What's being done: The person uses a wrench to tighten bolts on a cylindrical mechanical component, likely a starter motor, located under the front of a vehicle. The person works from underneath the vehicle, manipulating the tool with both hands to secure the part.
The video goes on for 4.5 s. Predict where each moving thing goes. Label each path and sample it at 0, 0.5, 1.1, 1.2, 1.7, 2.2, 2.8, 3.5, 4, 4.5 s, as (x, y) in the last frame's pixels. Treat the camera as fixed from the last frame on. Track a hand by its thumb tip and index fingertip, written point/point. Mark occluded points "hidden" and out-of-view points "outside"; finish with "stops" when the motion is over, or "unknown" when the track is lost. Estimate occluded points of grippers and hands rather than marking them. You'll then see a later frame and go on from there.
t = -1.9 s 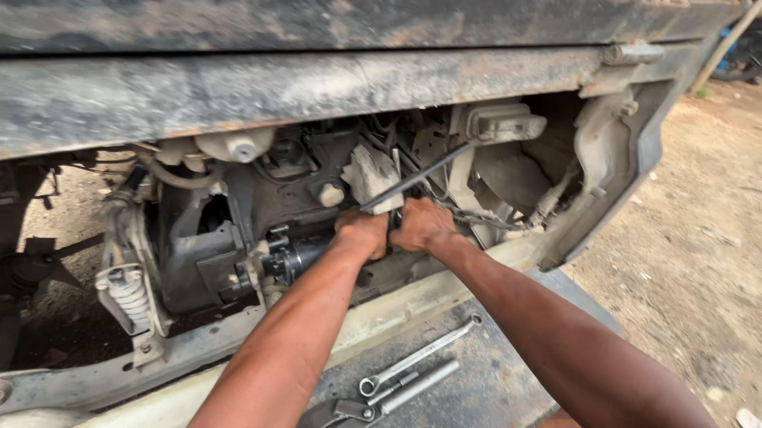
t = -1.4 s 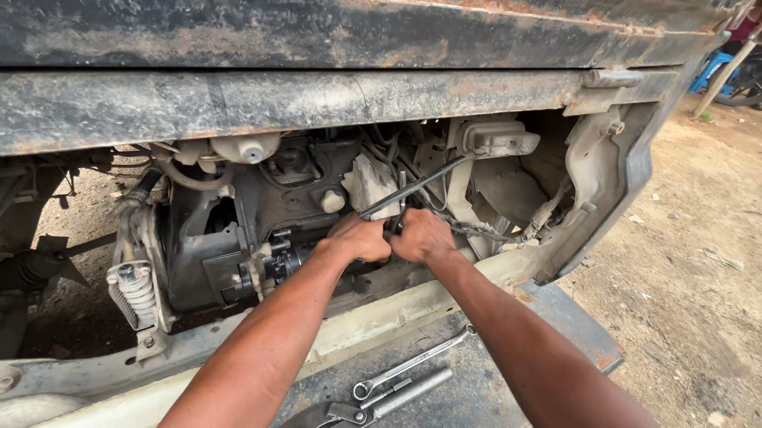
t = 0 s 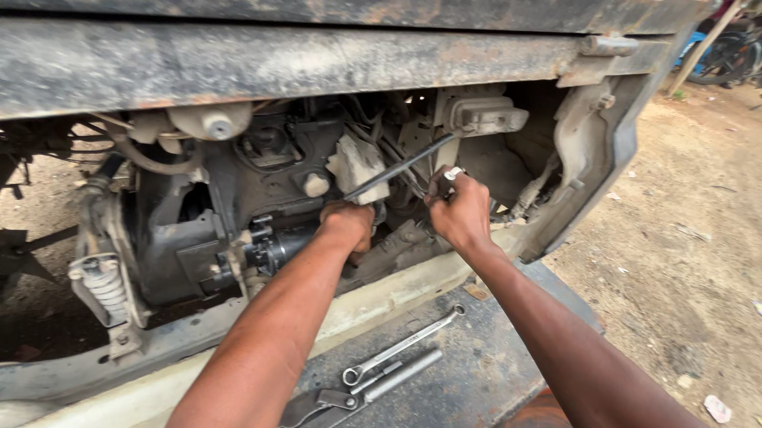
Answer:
long metal socket wrench: (426, 202) (418, 213) (418, 212) (416, 216) (417, 217) (440, 207) (402, 230) (381, 230) (381, 231) (384, 239)
right hand: (436, 195)/(435, 191) (426, 212)/(427, 209) (430, 209)/(428, 203) (434, 209)/(428, 203) (428, 213)/(422, 206) (461, 210)/(473, 203) (421, 233)/(431, 225) (392, 242)/(407, 234) (389, 252)/(401, 237) (392, 258)/(401, 233)

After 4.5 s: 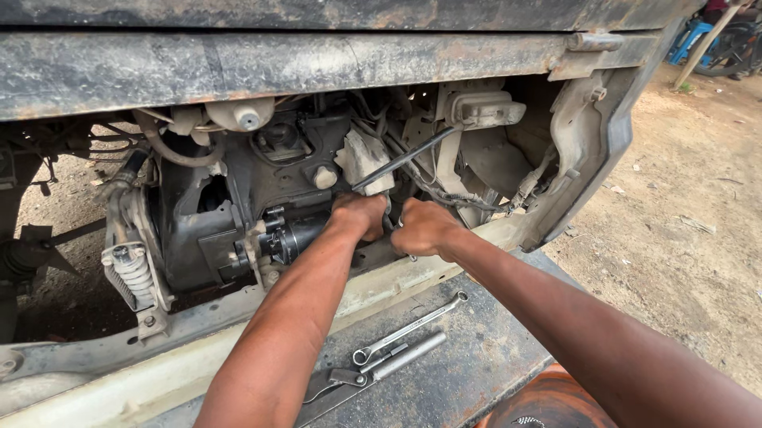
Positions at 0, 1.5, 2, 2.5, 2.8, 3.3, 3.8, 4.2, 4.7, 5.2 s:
long metal socket wrench: (394, 228) (411, 213) (415, 209) (412, 230) (413, 234) (404, 204) (398, 192) (403, 194) (394, 214) (394, 190)
left hand: (367, 231)/(374, 214) (371, 225)/(374, 206) (369, 230)/(373, 212) (377, 232)/(375, 219) (380, 233)/(376, 218) (386, 237)/(376, 213) (379, 230)/(376, 208) stops
right hand: (403, 244)/(411, 221) (406, 218)/(408, 221) (407, 211)/(404, 217) (411, 240)/(415, 239) (415, 247)/(419, 234) (400, 196)/(403, 199) (388, 194)/(414, 207) (392, 205)/(402, 200) (396, 237)/(395, 224) (384, 193)/(406, 197)

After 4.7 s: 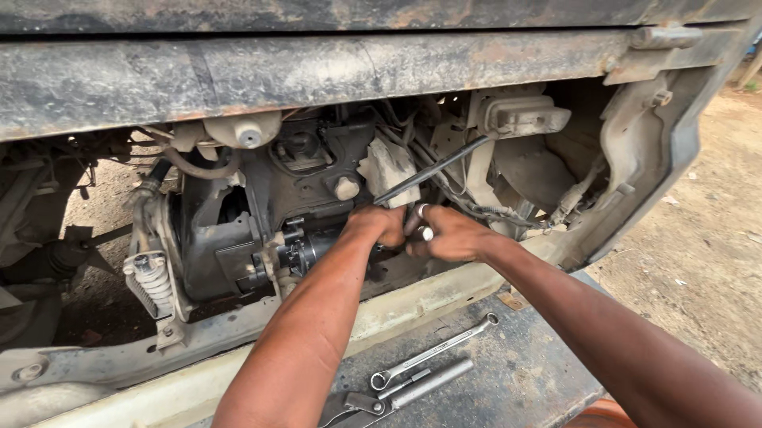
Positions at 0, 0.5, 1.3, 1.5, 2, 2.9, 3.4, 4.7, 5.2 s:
long metal socket wrench: (414, 226) (415, 201) (409, 210) (413, 198) (410, 202) (442, 200) (471, 217) (466, 243) (493, 208)
left hand: (395, 241)/(395, 222) (394, 242)/(394, 225) (391, 247)/(394, 232) (385, 244)/(390, 227) (383, 242)/(388, 226) (383, 243)/(390, 231) (386, 240)/(395, 229) (427, 237)/(437, 233) (471, 210)/(478, 167)
right hand: (416, 252)/(416, 237) (404, 204)/(428, 208) (410, 210)/(426, 205) (413, 203)/(426, 201) (408, 198)/(421, 187) (462, 209)/(453, 185) (507, 221)/(482, 208) (507, 254)/(475, 234) (512, 216)/(505, 198)

